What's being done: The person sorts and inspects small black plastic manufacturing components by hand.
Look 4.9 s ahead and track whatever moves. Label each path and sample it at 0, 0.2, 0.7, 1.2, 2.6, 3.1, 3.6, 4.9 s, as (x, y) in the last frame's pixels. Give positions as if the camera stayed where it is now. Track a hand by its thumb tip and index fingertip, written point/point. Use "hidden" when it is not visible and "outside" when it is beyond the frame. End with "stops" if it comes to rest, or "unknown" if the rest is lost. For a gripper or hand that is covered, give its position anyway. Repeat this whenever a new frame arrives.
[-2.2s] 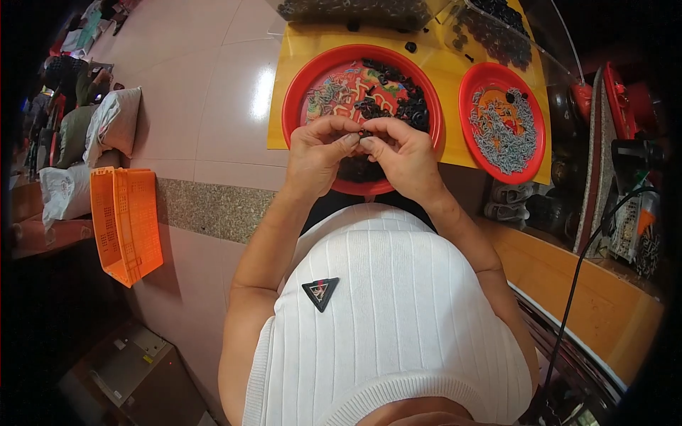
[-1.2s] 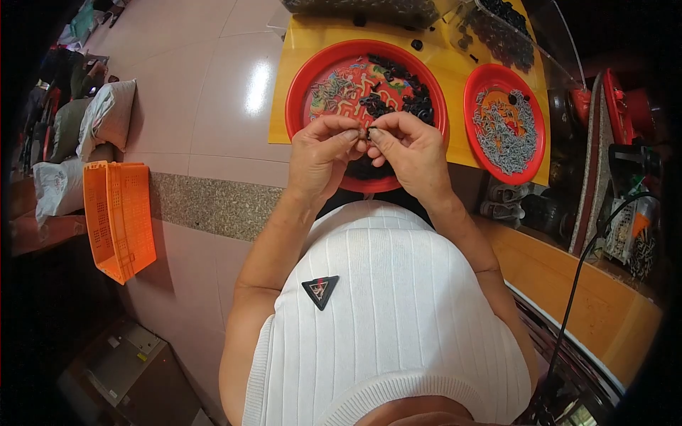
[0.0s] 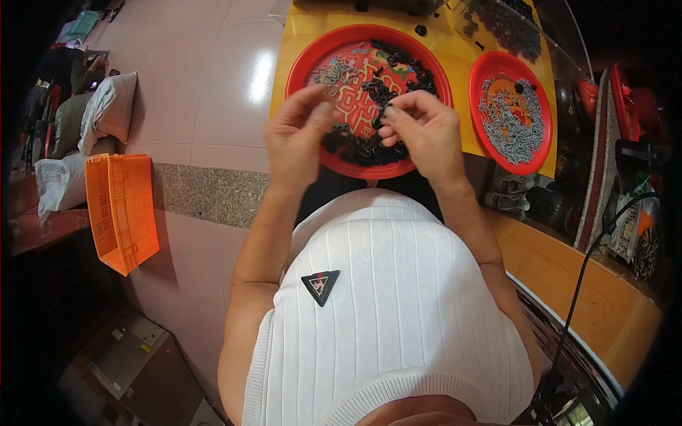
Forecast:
small black plastic lever: (386, 106) (403, 105) (420, 107) (410, 112) (378, 123) (378, 127) hidden hidden
black oval plastic housing: hidden hidden hidden hidden (358, 126) (369, 133) stops
left hand: (335, 107)/(336, 95) (322, 121)/(324, 111) (370, 125)/(377, 113) (372, 130)/(381, 118) (358, 133)/(362, 111) (371, 142)/(374, 120) stops
right hand: (389, 109)/(388, 108) (406, 106)/(404, 105) (424, 108)/(421, 108) (413, 113)/(412, 112) (381, 126)/(381, 125) (381, 130)/(381, 130) (382, 131)/(379, 125) (384, 126)/(377, 128)

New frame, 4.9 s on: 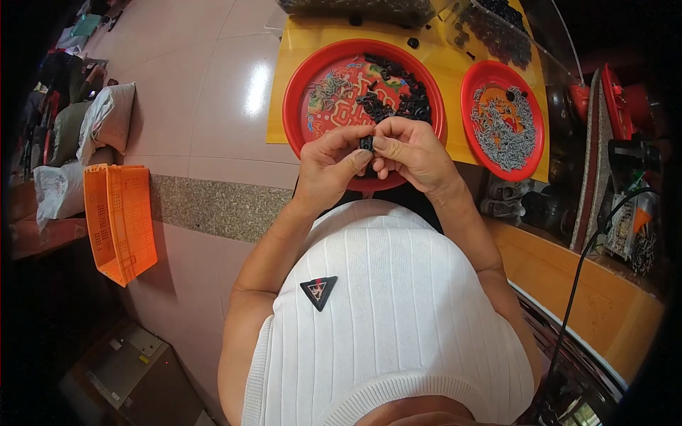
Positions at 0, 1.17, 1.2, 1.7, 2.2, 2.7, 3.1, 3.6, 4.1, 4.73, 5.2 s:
small black plastic lever: hidden hidden hidden hidden (381, 131) (389, 135) (372, 133) (352, 117) (353, 116) (365, 135) (369, 136)
tiny metal spring: hidden hidden hidden hidden (340, 100) (339, 102) (343, 109) (349, 117) (343, 117) (362, 131) (366, 134)
left hand: (368, 154)/(371, 130) (331, 107)/(333, 100) (329, 108)/(332, 100) (330, 114)/(331, 105) (335, 104)/(336, 102) (333, 105)/(334, 102) (337, 110)/(339, 105) (345, 119)/(347, 118) (338, 119)/(339, 122) (356, 127)/(360, 134) (359, 129)/(361, 139)
right hand: (379, 138)/(373, 140) (397, 131)/(396, 122) (396, 133)/(394, 125) (396, 136)/(392, 130) (388, 134)/(382, 125) (393, 133)/(390, 129) (380, 130)/(374, 123) (355, 121)/(355, 122) (360, 117)/(356, 112) (373, 136)/(370, 132) (376, 138)/(374, 135)

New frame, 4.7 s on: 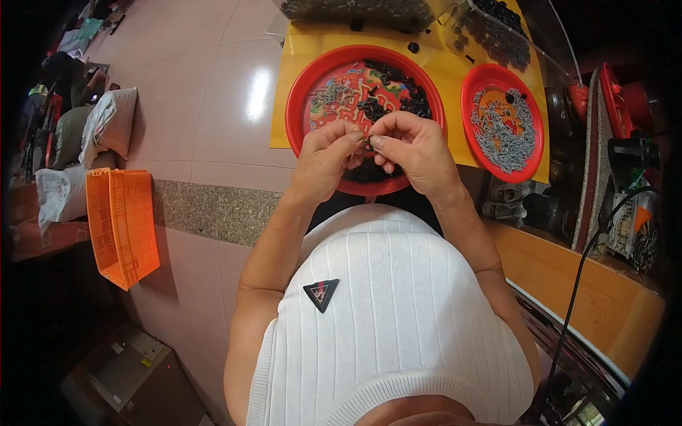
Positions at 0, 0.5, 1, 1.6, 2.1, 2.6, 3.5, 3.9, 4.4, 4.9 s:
small black plastic lever: (367, 140) (371, 140) (372, 141) (434, 132) (430, 138) (415, 137) (376, 142) (375, 143) hidden hidden
black oval plastic housing: hidden hidden hidden hidden hidden hidden (357, 141) (362, 145) (369, 147) (370, 146)
left hand: (358, 131)/(362, 138) (361, 133)/(363, 143) (369, 141)/(369, 150) (360, 147)/(362, 138) (387, 160)/(395, 147) (377, 150)/(380, 143) (354, 149)/(356, 126) (360, 153)/(364, 130) (368, 156)/(371, 133) (368, 154)/(372, 133)
right hand: (375, 140)/(372, 136) (377, 142)/(375, 139) (377, 141)/(375, 141) (440, 128)/(435, 125) (438, 133)/(433, 130) (421, 136)/(417, 132) (385, 142)/(382, 137) (381, 143)/(380, 139) stops

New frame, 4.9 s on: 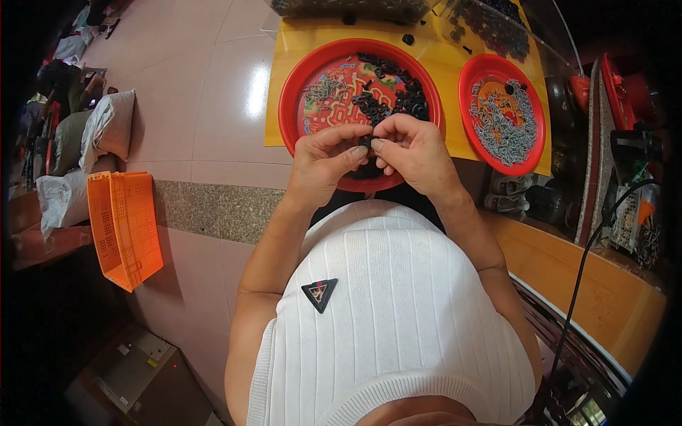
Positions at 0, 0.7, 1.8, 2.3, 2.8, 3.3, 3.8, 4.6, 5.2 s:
small black plastic lever: hidden hidden hidden hidden hidden (385, 121) (385, 122) (365, 135) (365, 137)
tiny metal spring: hidden hidden hidden hidden hidden hidden (340, 116) (351, 129) (357, 134)
left hand: (364, 150)/(367, 129) (365, 153)/(369, 131) (339, 141)/(335, 122) (323, 132)/(324, 120) (323, 115)/(322, 108) (327, 119)/(323, 111) (339, 119)/(339, 117) (344, 129)/(347, 129) (350, 134)/(354, 133)
right hand: (374, 143)/(374, 138) (376, 146)/(373, 142) (467, 42)/(457, 39) (383, 131)/(373, 126) (382, 136)/(380, 129) (388, 127)/(384, 121) (392, 119)/(384, 120) (368, 140)/(365, 135) (365, 142)/(364, 138)

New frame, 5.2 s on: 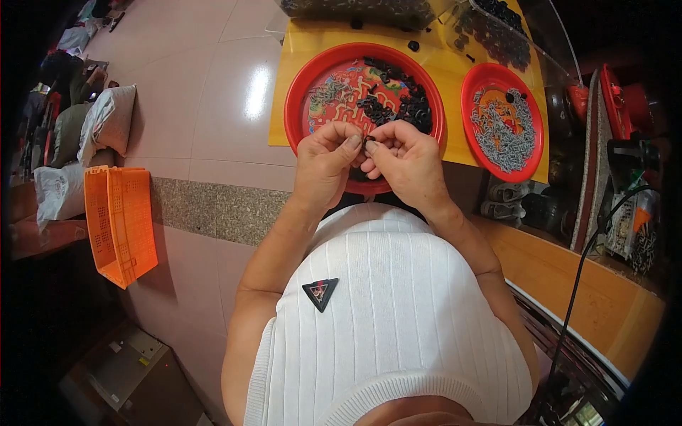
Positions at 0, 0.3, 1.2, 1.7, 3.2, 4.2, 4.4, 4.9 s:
small black plastic lever: (370, 140) (371, 142) (406, 133) (417, 130) (379, 129) (377, 132) (375, 136) (372, 140)
left hand: (356, 137)/(360, 136) (361, 139)/(363, 139) (351, 108)/(357, 96) (331, 150)/(336, 139) (364, 154)/(366, 134) (350, 143)/(349, 128) (350, 147)/(350, 128) (353, 148)/(356, 129)
right hand: (370, 144)/(369, 140) (373, 145)/(371, 145) (409, 136)/(406, 133) (422, 131)/(417, 130) (385, 131)/(383, 127) (382, 136)/(379, 136) (380, 139)/(378, 138) (376, 142)/(375, 142)

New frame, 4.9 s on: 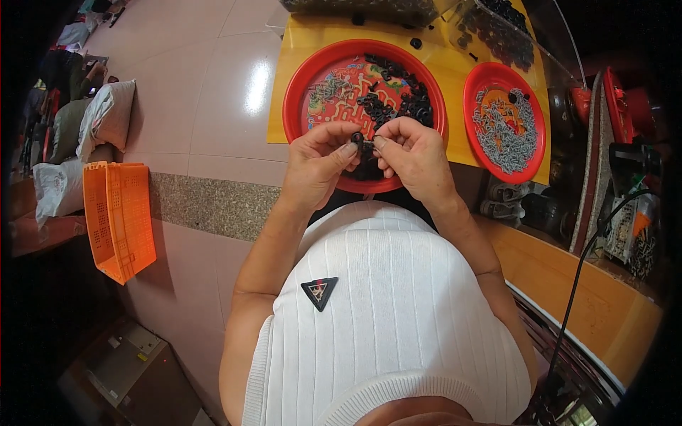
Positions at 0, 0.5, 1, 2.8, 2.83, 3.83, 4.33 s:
left hand: (354, 147)/(357, 127) (362, 150)/(364, 132) (360, 149)/(364, 132) (320, 141)/(316, 128) (321, 141)/(318, 128) (343, 112)/(348, 99) (328, 112)/(334, 104)
right hand: (376, 141)/(376, 140) (375, 144)/(374, 143) (374, 143)/(370, 139) (412, 106)/(408, 102) (406, 114)/(403, 109) (376, 151)/(376, 142) (378, 137)/(375, 128)

